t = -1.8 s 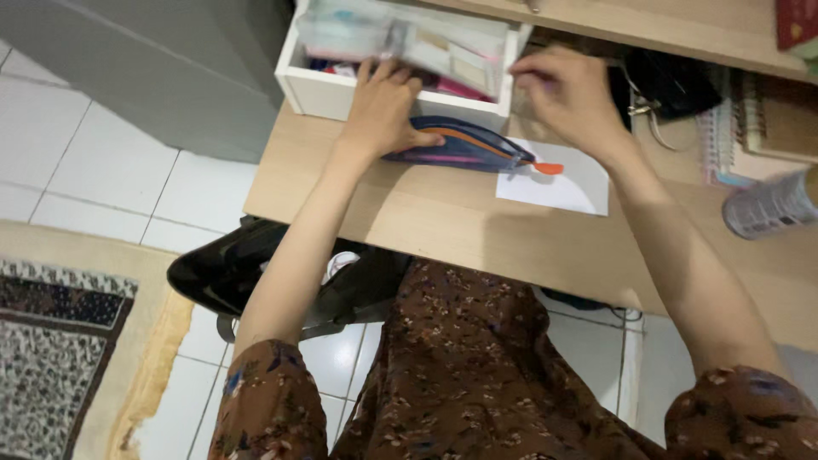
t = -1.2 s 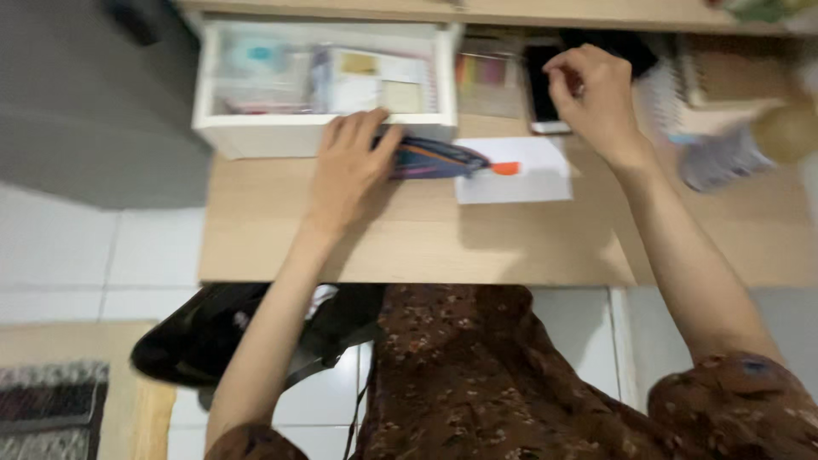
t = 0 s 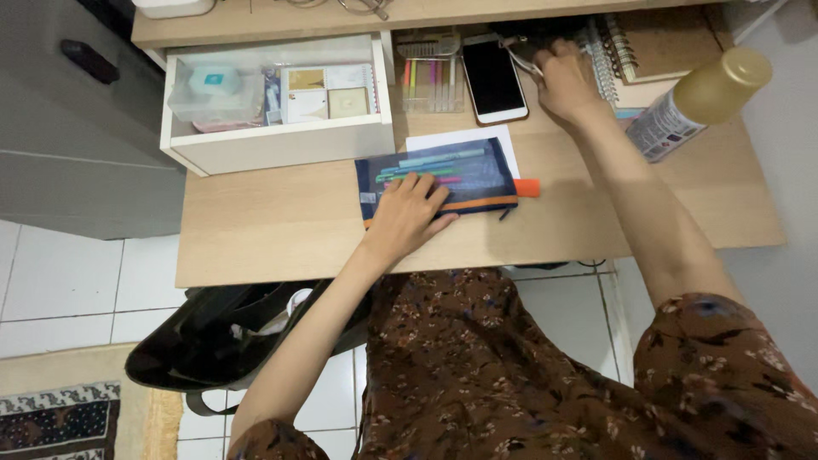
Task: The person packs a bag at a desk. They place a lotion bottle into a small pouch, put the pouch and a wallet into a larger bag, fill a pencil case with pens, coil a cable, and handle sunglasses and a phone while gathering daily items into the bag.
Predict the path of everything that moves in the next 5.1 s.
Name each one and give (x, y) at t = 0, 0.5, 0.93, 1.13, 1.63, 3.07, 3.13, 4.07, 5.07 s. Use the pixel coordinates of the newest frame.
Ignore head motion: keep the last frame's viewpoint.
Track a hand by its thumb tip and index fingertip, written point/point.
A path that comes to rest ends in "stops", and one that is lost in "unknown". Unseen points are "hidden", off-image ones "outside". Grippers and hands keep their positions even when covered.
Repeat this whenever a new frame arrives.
blue mesh pencil case with orange zipper: (437, 181) (428, 194) (424, 227) stops
white charging cable: (524, 57) (548, 127) (503, 232) (463, 243) (425, 227) (423, 311) (427, 332) (489, 323) (578, 351)
black zip wallet: (543, 31) (544, 95) (542, 215) stops
left hand: (454, 218)/(441, 192) (472, 207)/(459, 169) (477, 132)/(450, 97) (420, 119)/(434, 132) (381, 137)/(399, 147) unknown
right hand: (540, 79)/(536, 65) (561, 73)/(568, 79) (548, 88)/(546, 96) (529, 96)/(510, 82) (485, 161)/(493, 148) (558, 166)/(551, 148) (552, 156)/(557, 147) unknown

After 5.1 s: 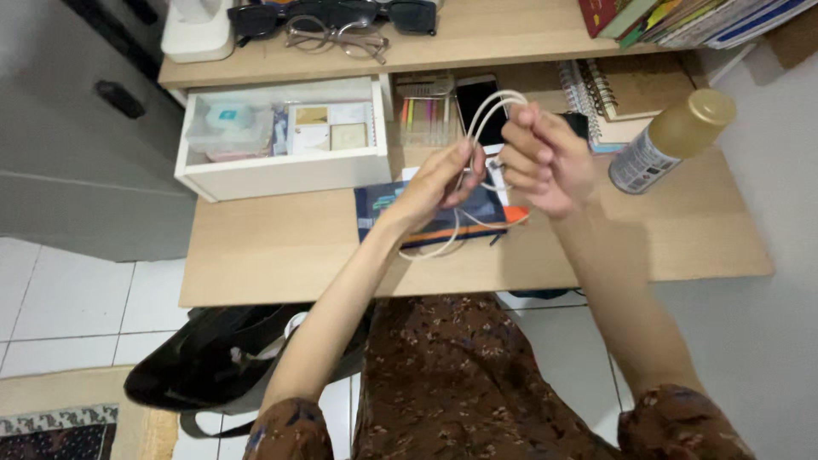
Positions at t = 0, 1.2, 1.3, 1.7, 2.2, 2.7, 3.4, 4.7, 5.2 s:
blue mesh pencil case with orange zipper: (432, 212) (432, 212) (432, 212) (432, 212) (432, 212) (432, 212) (432, 212) (338, 196) (346, 186)
white charging cable: (479, 166) (471, 190) (453, 164) (364, 100) (381, 109) (353, 143) (368, 166) (408, 151) (347, 193)
left hand: (461, 142)/(477, 167) (442, 177)/(449, 191) (439, 185)/(443, 194) (354, 182)/(351, 164) (338, 137)/(380, 163) (373, 186)/(358, 170) (335, 123)/(360, 145) (327, 189)/(322, 185) (334, 171)/(334, 169)
right hand: (537, 107)/(530, 122) (509, 147)/(499, 174) (499, 96)/(488, 123) (351, 119)/(350, 110) (406, 67)/(383, 103) (352, 124)/(348, 153) (374, 117)/(358, 150) (422, 133)/(416, 135) (358, 207)/(356, 197)

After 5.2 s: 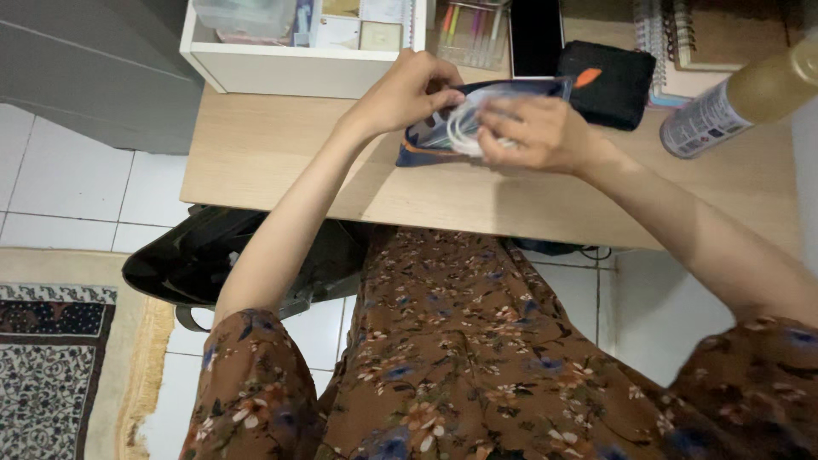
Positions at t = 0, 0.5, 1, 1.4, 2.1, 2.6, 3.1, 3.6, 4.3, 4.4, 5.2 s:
blue mesh pencil case with orange zipper: (483, 120) (484, 129) (476, 123) (468, 119) (462, 128) (461, 133) (385, 95) (385, 95) (385, 95) (385, 95) (492, 81)
white charging cable: (478, 128) (456, 131) (510, 81) stops
white charger plug: hidden hidden hidden hidden hidden hidden outside outside outside outside (564, 58)
left hand: (460, 96)/(459, 92) (468, 102)/(464, 96) (459, 156)/(482, 111) (464, 165)/(495, 130) (467, 184)/(490, 137) (474, 194)/(498, 158) (376, 75)/(376, 31) outside outside outside (472, 149)/(483, 74)
right hand: (485, 148)/(492, 136) (475, 149)/(457, 138) (487, 169)/(492, 160) (507, 141)/(521, 121) (494, 158)/(497, 131) (484, 162)/(480, 102) outside outside outside outside (547, 85)/(565, 50)

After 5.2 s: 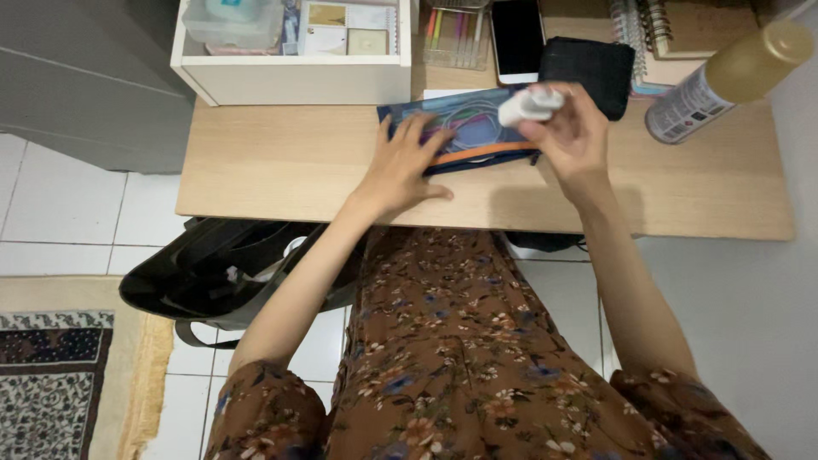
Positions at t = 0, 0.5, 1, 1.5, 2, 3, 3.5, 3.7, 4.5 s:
blue mesh pencil case with orange zipper: (460, 132) (467, 149) (464, 153) (451, 139) (451, 138) (458, 143) (457, 148) (462, 152) (467, 163)
white charger plug: (529, 106) (439, 181) hidden hidden hidden (426, 146) stops
left hand: (450, 190)/(455, 120) (439, 164)/(436, 157) (454, 187)/(468, 141) (440, 187)/(465, 153) (429, 182)/(455, 161) (426, 220)/(445, 172) (471, 187)/(479, 137) (471, 191)/(481, 142) (474, 204)/(486, 155)
right hand: (515, 132)/(529, 99) (446, 193)/(450, 178) (453, 198)/(451, 186) (482, 177)/(489, 158) (505, 159)/(492, 157) (506, 184)/(485, 153) (487, 155)/(477, 129) outside outside

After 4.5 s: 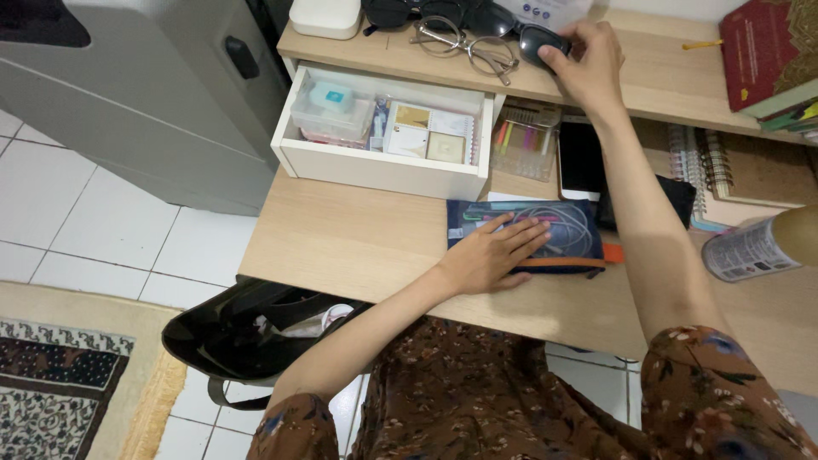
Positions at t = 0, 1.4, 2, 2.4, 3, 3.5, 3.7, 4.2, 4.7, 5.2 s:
blue mesh pencil case with orange zipper: (525, 236) (503, 222) (529, 224) (529, 235) (541, 231) (526, 228) (522, 228) (515, 219) (526, 211) (527, 200)
black sunglasses: (518, 32) (561, 259) (589, 347) (572, 319) (625, 287) (587, 317) (587, 317) (587, 317) (587, 317) hidden
left hand: (530, 278)/(546, 232) (541, 201)/(538, 150) (527, 244)/(540, 210) (532, 253)/(545, 225) (541, 271)/(563, 230) (506, 258)/(519, 242) (491, 259)/(504, 246) (460, 264)/(481, 240) (483, 261)/(489, 198) (482, 202)/(482, 193)
right hand: (542, 56)/(564, 36) (564, 238)/(553, 224) (573, 320)/(580, 275) (553, 270)/(578, 241) (562, 243)/(564, 245) (566, 262)/(568, 243) (570, 256)/(563, 245) (585, 261)/(564, 238) (607, 191)/(597, 178) (577, 215)/(587, 165)

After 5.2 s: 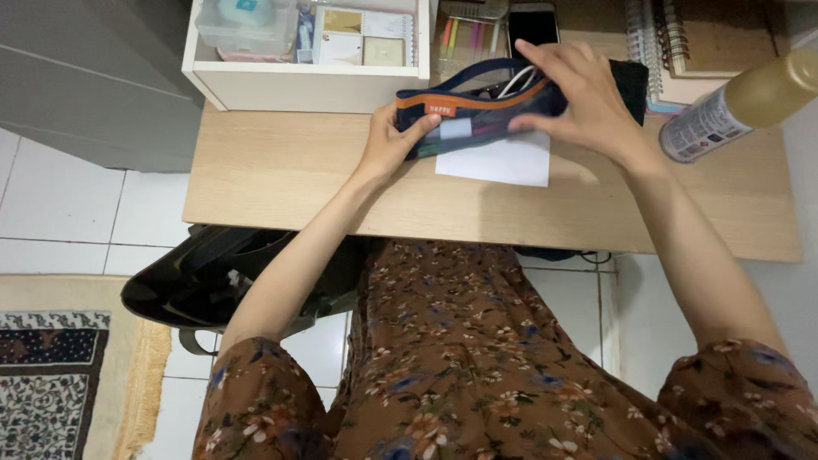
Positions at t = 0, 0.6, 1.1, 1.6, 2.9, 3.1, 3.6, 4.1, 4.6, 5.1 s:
blue mesh pencil case with orange zipper: (479, 111) (478, 121) (485, 130) (497, 145) (514, 129) (509, 124) (498, 116) (483, 88) (309, 177) (235, 231)
black tote bag: (233, 281) (233, 281) (233, 281) (233, 281) (233, 281) (233, 281) (233, 281) (233, 281) (233, 281) (290, 278)
left hand: (437, 121)/(437, 112) (513, 118)/(526, 92) (510, 146)/(506, 124) (521, 134)/(513, 117) (443, 106)/(438, 99) (414, 101)/(418, 93) (440, 114)/(437, 103) (459, 168)/(414, 95) (277, 206)/(288, 182) (318, 304)/(330, 293)
right hand: (527, 119)/(534, 63) (528, 111)/(534, 93) (529, 112)/(531, 100) (533, 134)/(567, 93) (607, 103)/(608, 99) (605, 101)/(607, 97) (599, 82)/(612, 62) (514, 50)/(481, 48) (323, 189)/(289, 120) (266, 249)/(235, 214)

